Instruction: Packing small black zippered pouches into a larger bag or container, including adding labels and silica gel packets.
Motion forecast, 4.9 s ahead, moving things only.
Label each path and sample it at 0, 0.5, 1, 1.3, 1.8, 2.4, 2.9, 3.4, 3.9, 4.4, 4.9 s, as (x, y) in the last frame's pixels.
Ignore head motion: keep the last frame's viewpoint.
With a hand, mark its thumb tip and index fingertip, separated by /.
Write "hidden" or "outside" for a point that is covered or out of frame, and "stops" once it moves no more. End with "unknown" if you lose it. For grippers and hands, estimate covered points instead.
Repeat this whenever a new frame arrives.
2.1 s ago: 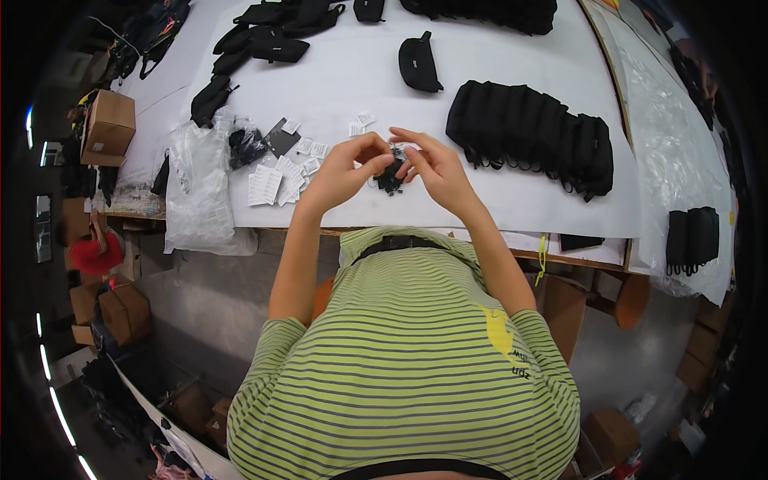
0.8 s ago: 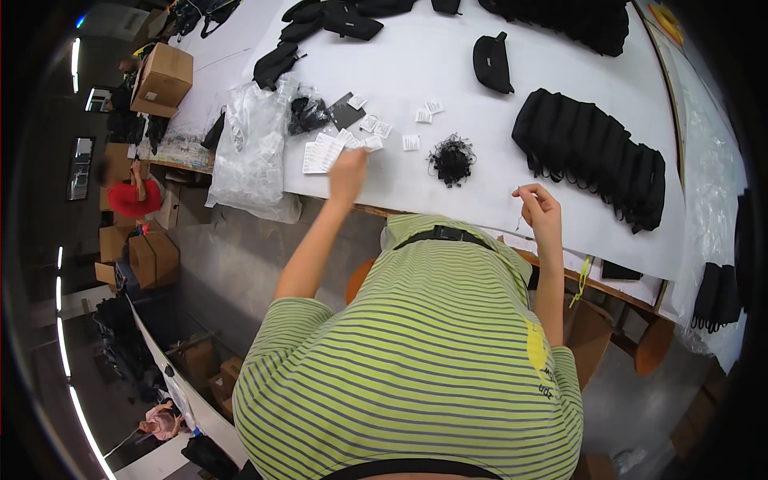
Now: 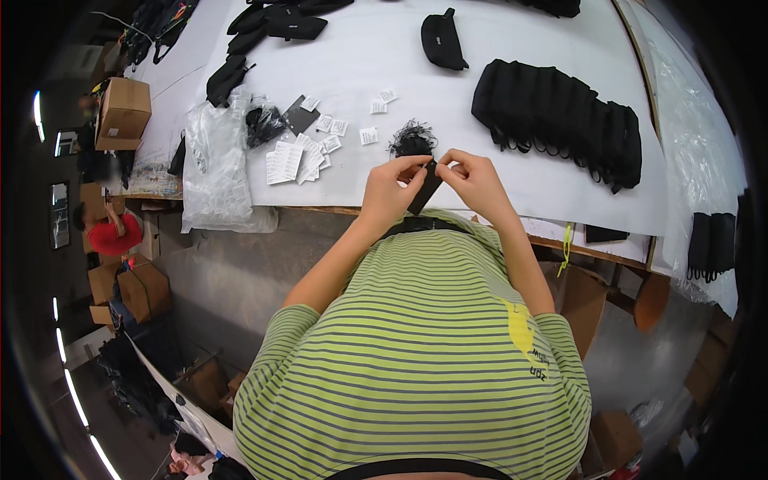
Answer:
black zippered pouch: (442, 42) (442, 42) (442, 42) (442, 42) (442, 42) (436, 76) (428, 83) (451, 139) (449, 148) (452, 187) (457, 192)
black hang tag card: (424, 190) (428, 190) (430, 186) (426, 195) (452, 156) (466, 161) (465, 175) (459, 192) (473, 194) (483, 219) hidden
thin black tag string: (436, 164) (439, 163) (440, 157) (437, 165) (471, 136) (486, 147) (474, 165) (456, 172) (463, 169) (473, 188) (473, 190)
left hand: (421, 173)/(426, 158) (426, 174)/(432, 158) (428, 173)/(434, 157) (428, 170)/(432, 165) (441, 99)/(436, 100) (399, 63)/(404, 45) (448, 126)/(456, 120) (452, 177)/(450, 172) (430, 157)/(434, 158) (466, 191)/(466, 190) (467, 197)/(464, 196)
right hand: (443, 170)/(446, 174) (445, 169)/(448, 173) (443, 163)/(445, 167) (442, 167)/(440, 173) (476, 151)/(469, 159) (487, 156)/(481, 162) (474, 174)/(469, 178) (463, 183)/(464, 179) (480, 183)/(484, 180) (487, 182)/(482, 178) (479, 190)/(480, 185)

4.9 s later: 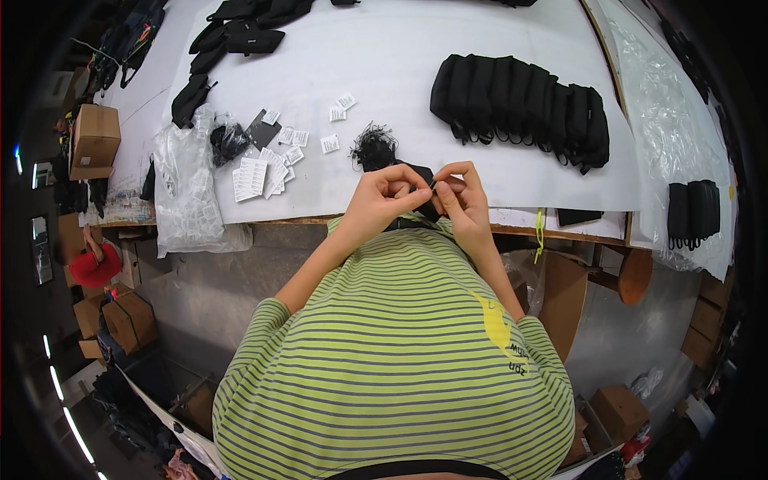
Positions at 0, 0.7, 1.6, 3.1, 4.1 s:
black zippered pouch: (416, 190) (424, 190) (421, 167) (385, 186) (412, 178)
thin black tag string: (433, 186) hidden hidden (476, 160) hidden
left hand: (427, 193)/(424, 193) (462, 248)/(457, 243) (408, 189)/(416, 175) (371, 201)/(371, 175) (405, 201)/(403, 184)
right hand: (439, 185)/(439, 180) (425, 168)/(436, 170) (460, 186)/(464, 181) (520, 173)/(521, 168) (432, 172)/(445, 170)

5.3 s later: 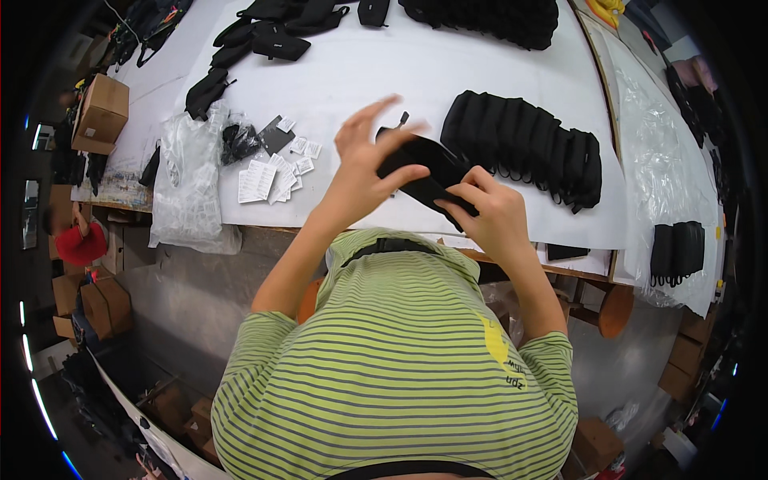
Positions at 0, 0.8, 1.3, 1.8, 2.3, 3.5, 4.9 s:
black zippered pouch: (428, 172) (419, 182) (417, 195) (394, 151) (429, 187) (593, 151) (587, 158)
left hand: (420, 173)/(415, 140) (425, 177)/(422, 158) (424, 182)/(425, 171) (379, 134)/(391, 137) (392, 173)/(397, 154) (291, 194)/(279, 182) (323, 201)/(314, 190)
right hand: (443, 206)/(455, 195) (468, 176)/(474, 164) (465, 173)/(470, 170) (440, 206)/(442, 186) (470, 195)/(469, 168) (583, 175)/(601, 164) (409, 172)/(409, 166)

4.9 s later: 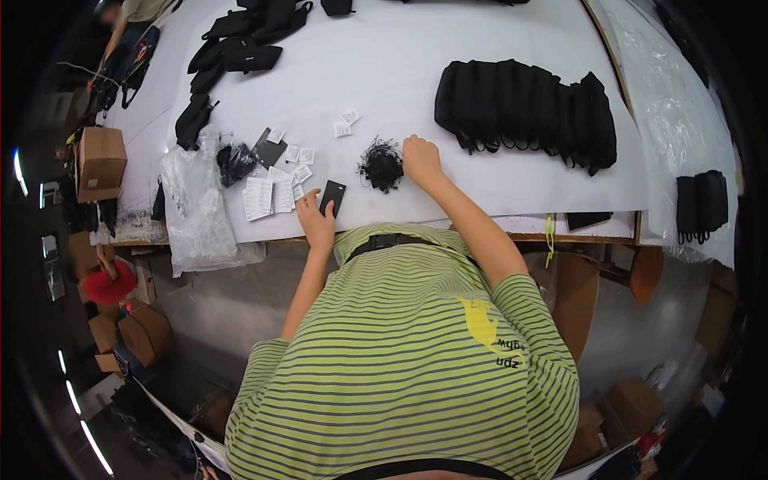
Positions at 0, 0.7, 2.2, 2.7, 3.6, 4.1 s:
black hang tag card: (331, 198) (331, 196) (377, 202) (382, 202) (414, 87) (435, 101)
thin black tag string: hidden (439, 165) (385, 176) (386, 171) (392, 66) (412, 87)
left hand: (329, 203)/(318, 193) (337, 203)/(328, 193) (379, 196)/(376, 170) (374, 189)/(377, 175) (229, 127)/(208, 110) (200, 121)/(198, 109)
right hand: (412, 157)/(410, 151) (470, 158)/(476, 160) (390, 181)/(397, 184) (388, 177)/(396, 178) (405, 70)/(406, 76) (422, 80)/(427, 88)

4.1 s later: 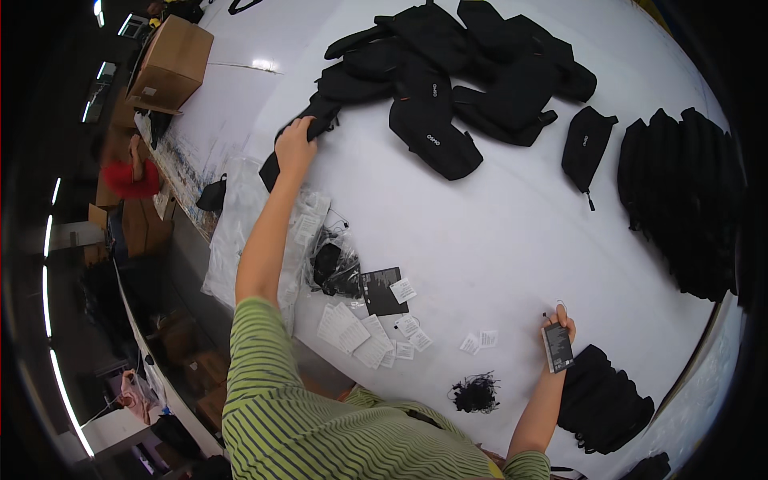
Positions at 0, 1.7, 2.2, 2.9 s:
black hang tag card: (557, 347) (526, 108) (545, 169) (601, 202)
thin black tag string: (554, 308) (535, 86) (546, 138) (602, 164)
black zippered pouch: hidden (528, 37) (544, 44) (542, 105)
black zippered pouch: hidden (507, 73) (527, 123) hidden
black zippered pouch: (422, 84) (496, 203) hidden hidden
left hand: (311, 145)/(315, 124) (455, 230)/(463, 219) (538, 45)/(516, 15) (478, 30)/(472, 12)
right hand: (568, 315)/(563, 322) (536, 80)/(537, 89) (553, 140)/(550, 146) (613, 172)/(606, 180)

